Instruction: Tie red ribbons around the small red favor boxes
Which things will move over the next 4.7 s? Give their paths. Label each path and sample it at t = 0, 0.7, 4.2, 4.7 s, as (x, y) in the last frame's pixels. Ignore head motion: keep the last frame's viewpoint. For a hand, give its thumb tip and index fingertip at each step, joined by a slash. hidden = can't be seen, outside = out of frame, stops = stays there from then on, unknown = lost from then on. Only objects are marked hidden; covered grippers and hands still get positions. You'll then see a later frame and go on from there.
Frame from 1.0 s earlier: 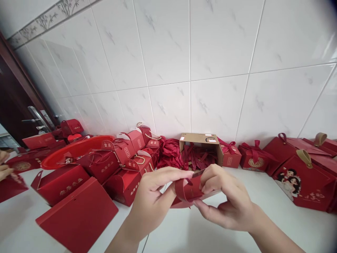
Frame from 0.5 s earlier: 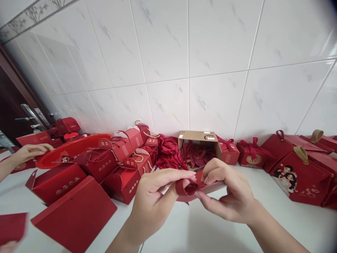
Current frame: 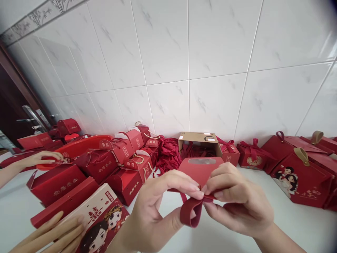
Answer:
red and cream favor box with cartoon couple: (97, 223) (97, 223) (103, 233) (156, 194)
left hand: (193, 210)/(201, 197) (192, 208)/(195, 190) unknown
right hand: (208, 196)/(219, 206) (210, 195)/(224, 202) (109, 214)/(116, 186) (167, 170)/(168, 155)

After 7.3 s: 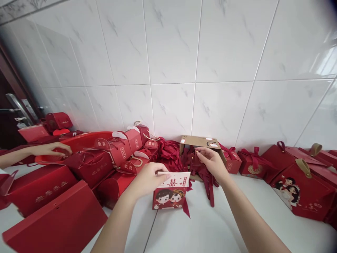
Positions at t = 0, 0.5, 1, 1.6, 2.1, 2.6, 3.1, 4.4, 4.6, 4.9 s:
red and cream favor box with cartoon couple: (171, 190) (175, 195) (177, 207) (176, 203) (178, 198) (175, 192) (183, 182) (192, 198) (194, 199) (198, 203)
dark red ribbon strap with gold stud: (205, 172) (196, 187) (218, 206) (202, 229) (185, 229) (228, 183) (197, 181) (200, 183) (201, 184) (198, 184)
left hand: (168, 174)/(169, 178) (178, 174)/(183, 166) (179, 179)/(188, 177) (175, 187)/(186, 191) (179, 187)/(185, 195) (170, 182)/(170, 162) (174, 161)/(172, 159) (195, 190)/(191, 193) (194, 189)/(191, 193) (195, 193)/(193, 198)
right hand: (196, 152)/(193, 150) (190, 172)/(186, 163) (194, 181)/(190, 176) (189, 194)/(190, 188) (190, 191)/(190, 187) (228, 169)/(233, 166) (200, 174)/(198, 177) (200, 185)/(208, 185) (200, 191)/(206, 185) (198, 196)/(208, 189)

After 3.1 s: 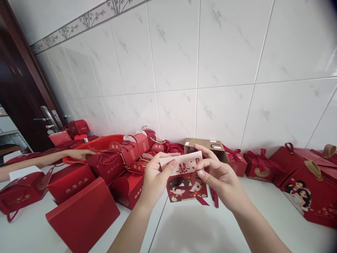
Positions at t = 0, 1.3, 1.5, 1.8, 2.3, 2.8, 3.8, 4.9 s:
red and cream favor box with cartoon couple: (184, 177) (191, 190) (192, 190) (195, 193) (196, 191) (203, 176) (198, 193) (199, 194)
dark red ribbon strap with gold stud: (196, 176) (197, 177) (198, 177) (196, 178) (196, 174) (189, 166) (176, 188) (178, 196)
left hand: (176, 160)/(175, 158) (194, 183)/(189, 185) (193, 183)/(189, 184) (193, 185)/(190, 189) (194, 185)/(188, 174) (174, 170)/(171, 179) (184, 184)/(192, 184) (184, 192)/(197, 192)
right hand: (198, 170)/(196, 173) (198, 179)/(204, 178) (197, 183)/(202, 178) (195, 188)/(204, 182) (197, 174)/(204, 171) (208, 163)/(215, 161) (195, 193)/(195, 191) (196, 192)/(199, 191)

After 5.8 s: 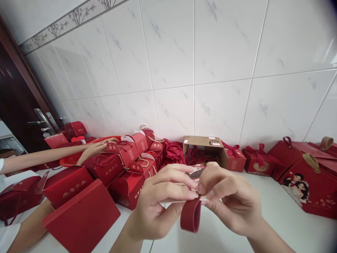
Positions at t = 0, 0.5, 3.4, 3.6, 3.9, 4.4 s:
red and cream favor box with cartoon couple: (195, 181) (190, 175) outside stops
dark red ribbon strap with gold stud: (190, 215) (190, 203) outside stops
dark red ribbon strap with flower end: hidden hidden (191, 174) (187, 170) (186, 196) (192, 210)
left hand: (192, 201)/(200, 202) (183, 189)/(201, 192) unknown
right hand: (204, 196)/(212, 206) (197, 190)/(194, 176) (188, 173)/(190, 172) (186, 169)/(187, 169) (190, 189)/(190, 191) (193, 204)/(192, 213)

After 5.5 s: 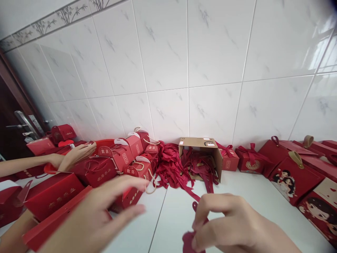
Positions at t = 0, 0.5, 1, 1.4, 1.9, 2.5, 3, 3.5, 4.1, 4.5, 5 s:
plain red favor box: (53, 223) (125, 207) (173, 195) (186, 190) (185, 191) (188, 184) (190, 192) (197, 198) (200, 204) (181, 223) (188, 216)
dark red ribbon strap with flower end: (191, 238) (184, 219) (179, 204) (194, 183) (195, 180) (200, 183) (188, 174) (189, 172) (179, 187) (180, 221) (182, 199)

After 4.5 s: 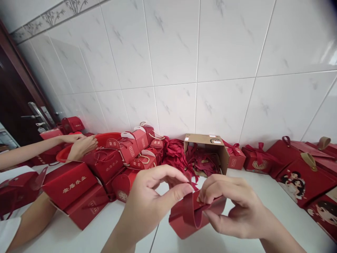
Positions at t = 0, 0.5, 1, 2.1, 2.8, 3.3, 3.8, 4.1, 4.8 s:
plain red favor box: (194, 214) (200, 210) (204, 216) (211, 180) (199, 177) (201, 187) (179, 162) (184, 157) (199, 156)
dark red ribbon strap with flower end: (191, 212) (192, 192) (193, 195) (212, 221) (198, 197) (194, 170) (146, 144) (149, 143) (161, 150)
left hand: (188, 183)/(186, 186) (200, 186)/(206, 188) (202, 191)/(208, 192) (212, 212)/(229, 211) (187, 190)/(190, 192) (195, 170)/(188, 166) (154, 147)/(149, 140) (149, 147)/(153, 142) (157, 155)/(156, 150)
right hand: (206, 210)/(209, 209) (208, 200)/(211, 197) (210, 199)/(214, 197) (226, 207)/(225, 206) (216, 192)/(209, 186) (211, 173)/(205, 173) (199, 163)/(207, 144) (200, 162)/(201, 148) unknown

